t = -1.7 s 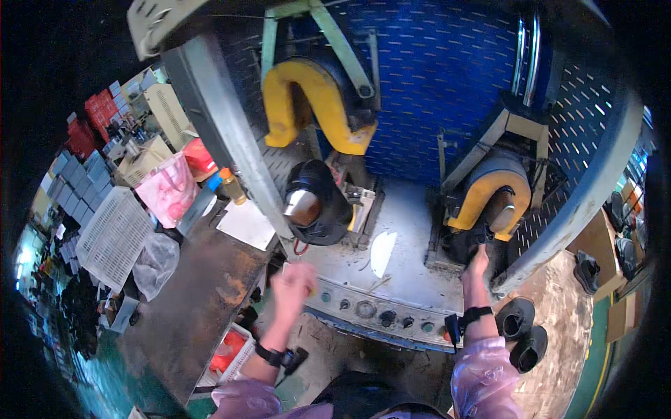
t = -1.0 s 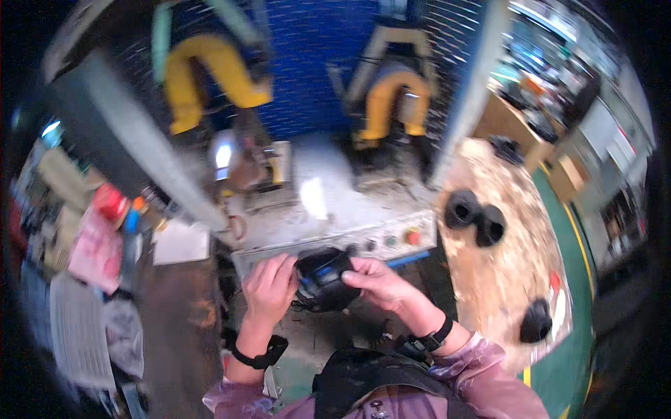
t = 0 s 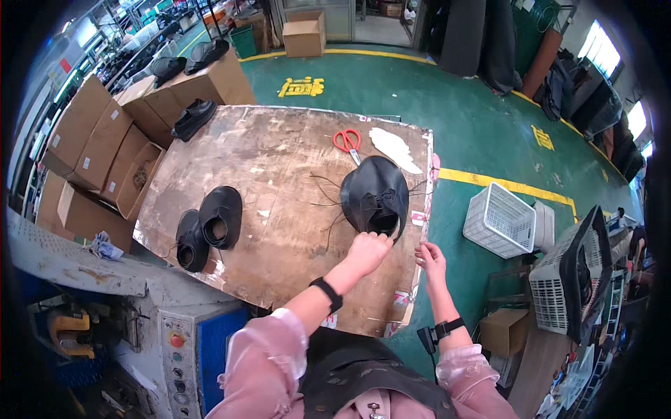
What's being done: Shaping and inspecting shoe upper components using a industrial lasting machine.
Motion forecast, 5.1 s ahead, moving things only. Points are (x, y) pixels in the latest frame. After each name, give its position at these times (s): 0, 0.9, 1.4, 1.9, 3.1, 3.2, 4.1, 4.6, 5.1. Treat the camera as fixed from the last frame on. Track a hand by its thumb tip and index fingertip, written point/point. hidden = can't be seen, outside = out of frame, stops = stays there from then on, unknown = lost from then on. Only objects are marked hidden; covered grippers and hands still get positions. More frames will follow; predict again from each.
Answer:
black laced shoe upper: (375, 196) (364, 211) (258, 196) (218, 127) (225, 126) stops
black laced shoe upper: (192, 240) (193, 240) (195, 222) (175, 174) (175, 166) stops
black laced shoe upper: (221, 217) (221, 217) (213, 196) (189, 148) (197, 151) stops
black laced shoe upper: (353, 201) (336, 213) hidden hidden hidden hidden hidden hidden hidden
black laced shoe upper: (109, 331) (109, 331) (109, 331) (109, 331) (109, 331) (109, 331) (95, 329) (134, 346) (242, 330)
left hand: (380, 251)/(383, 247) (198, 264)/(181, 265) (213, 238)/(198, 244) (181, 187)/(171, 189) (176, 375)/(170, 368) (156, 374)/(148, 367) (97, 334)/(92, 335) (147, 388)/(146, 389) (216, 354)/(213, 339)
right hand: (421, 247)/(418, 244) (383, 239)/(382, 235) (263, 228)/(280, 209) (222, 135)/(241, 128) (297, 293)/(293, 291) (295, 299)/(291, 297) (346, 333)/(344, 329) (258, 336)/(257, 330) (241, 323)/(239, 317)

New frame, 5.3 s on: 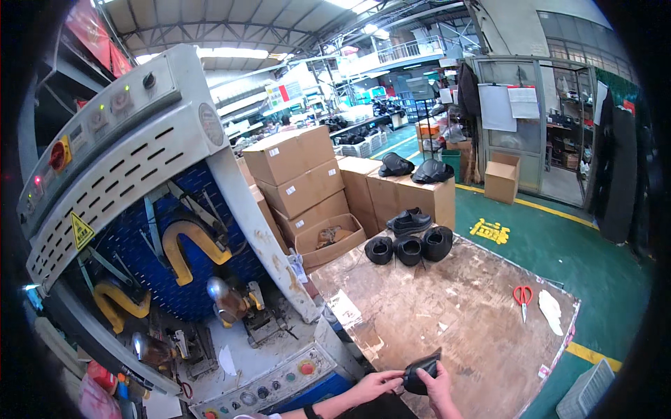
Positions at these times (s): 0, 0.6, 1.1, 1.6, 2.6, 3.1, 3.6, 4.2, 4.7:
black laced shoe upper: (421, 375) (433, 334) (430, 287) (413, 235) (422, 239) stops
left hand: (399, 381)/(404, 375) (427, 340)/(429, 338) (424, 298)/(422, 294) (420, 252)/(418, 248) (439, 283)/(448, 273) (526, 418)/(532, 418) unknown
right hand: (418, 371)/(422, 367) (437, 345)/(438, 341) (446, 329)/(447, 327) (453, 369)/(468, 356) (454, 373)/(464, 367) outside unknown

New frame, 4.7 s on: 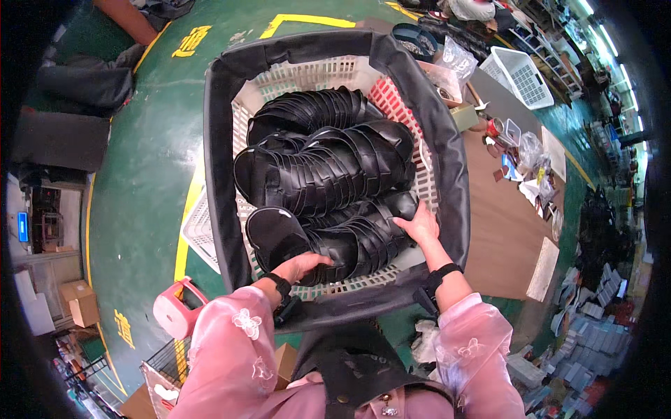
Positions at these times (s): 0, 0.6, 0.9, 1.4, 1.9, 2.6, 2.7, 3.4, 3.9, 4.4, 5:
stack of black shoe uppers: (341, 241) (350, 237) (360, 241) outside outside outside outside outside stops
unshaped black leather shoe upper: (283, 241) (297, 240) (279, 245) outside outside outside outside outside outside outside outside
left hand: (335, 262)/(337, 260) (347, 257)/(353, 251) (351, 269)/(356, 241) outside outside outside outside outside outside outside outside
right hand: (396, 221)/(426, 200) (410, 216)/(428, 204) (452, 221)/(470, 195) outside/(373, 413) outside outside outside outside outside outside outside

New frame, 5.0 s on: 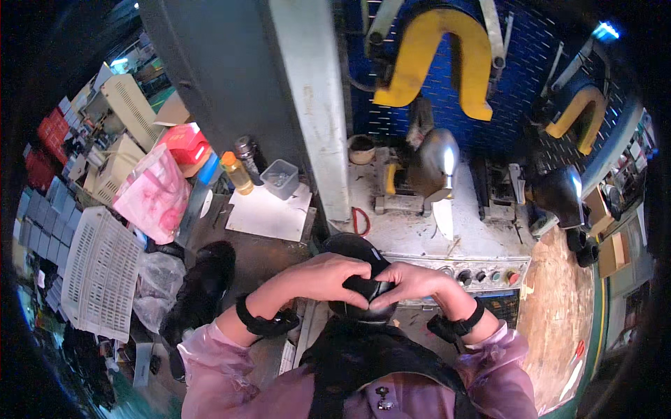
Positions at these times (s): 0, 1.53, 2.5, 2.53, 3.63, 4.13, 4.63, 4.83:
unshaped black leather shoe upper: (359, 277) (396, 260) (444, 271) (444, 265) (452, 200) (416, 191) (429, 194) (420, 191)
left hand: (362, 308)/(365, 280) (385, 311)/(389, 291) (428, 274)/(441, 253) (429, 272)/(441, 252) (445, 191)/(438, 180) (402, 126)/(406, 133) (433, 130)/(433, 124) (430, 129)/(430, 123)
right hand: (373, 311)/(374, 305) (419, 312)/(423, 309) (460, 268)/(464, 255) (460, 263)/(463, 250) (477, 178)/(482, 178) (451, 123)/(439, 129) (456, 126)/(446, 133) (456, 129)/(448, 127)

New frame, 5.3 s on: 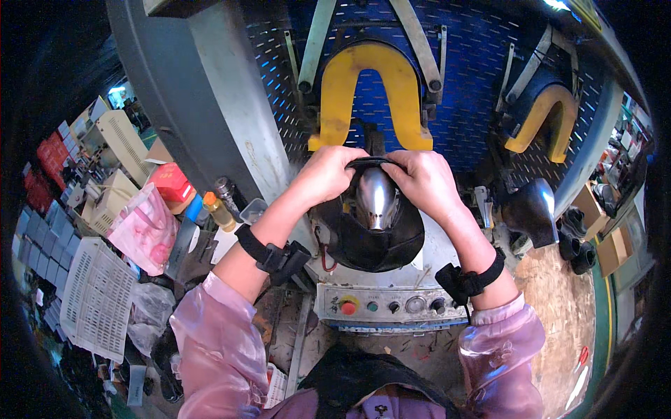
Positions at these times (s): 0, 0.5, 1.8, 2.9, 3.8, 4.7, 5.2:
unshaped black leather shoe upper: (370, 225) (373, 229) (366, 212) (358, 217) (357, 361) (361, 380) (373, 368)
left hand: (354, 174)/(365, 159) (353, 179)/(363, 161) (331, 160)/(341, 147) (326, 179)/(351, 140) (322, 299)/(340, 265) (335, 330)/(361, 294) (343, 307)/(362, 268)
right hand: (388, 167)/(390, 162) (387, 167)/(388, 160) (371, 151)/(376, 136) (376, 164)/(365, 134) (358, 329)/(354, 320) (378, 310)/(370, 296) (362, 326)/(350, 312)

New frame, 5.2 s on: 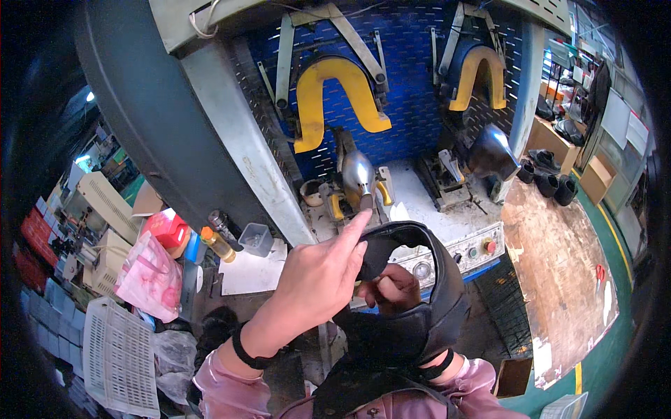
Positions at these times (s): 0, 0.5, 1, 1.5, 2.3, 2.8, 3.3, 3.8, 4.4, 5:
unshaped black leather shoe upper: (404, 304) (403, 306) (400, 306) (379, 309) (344, 296) (361, 299) (356, 290) (360, 242) (353, 199) (365, 211)
left hand: (362, 248)/(366, 213) (370, 246)/(371, 227) (362, 249)/(368, 227) (357, 253)/(365, 231) (346, 249)/(361, 226) (344, 259)/(365, 234) (345, 257)/(359, 237) (326, 212)/(339, 192) (320, 158)/(324, 149) (330, 168)/(347, 145)
right hand: (381, 276)/(367, 272) (366, 273)/(361, 263) (373, 271)/(377, 256) (355, 269)/(354, 274) (379, 255)/(389, 236) (400, 263)/(389, 245) (398, 257)/(384, 243) (402, 202)/(390, 189) (385, 146)/(372, 136) (388, 152)/(380, 148)

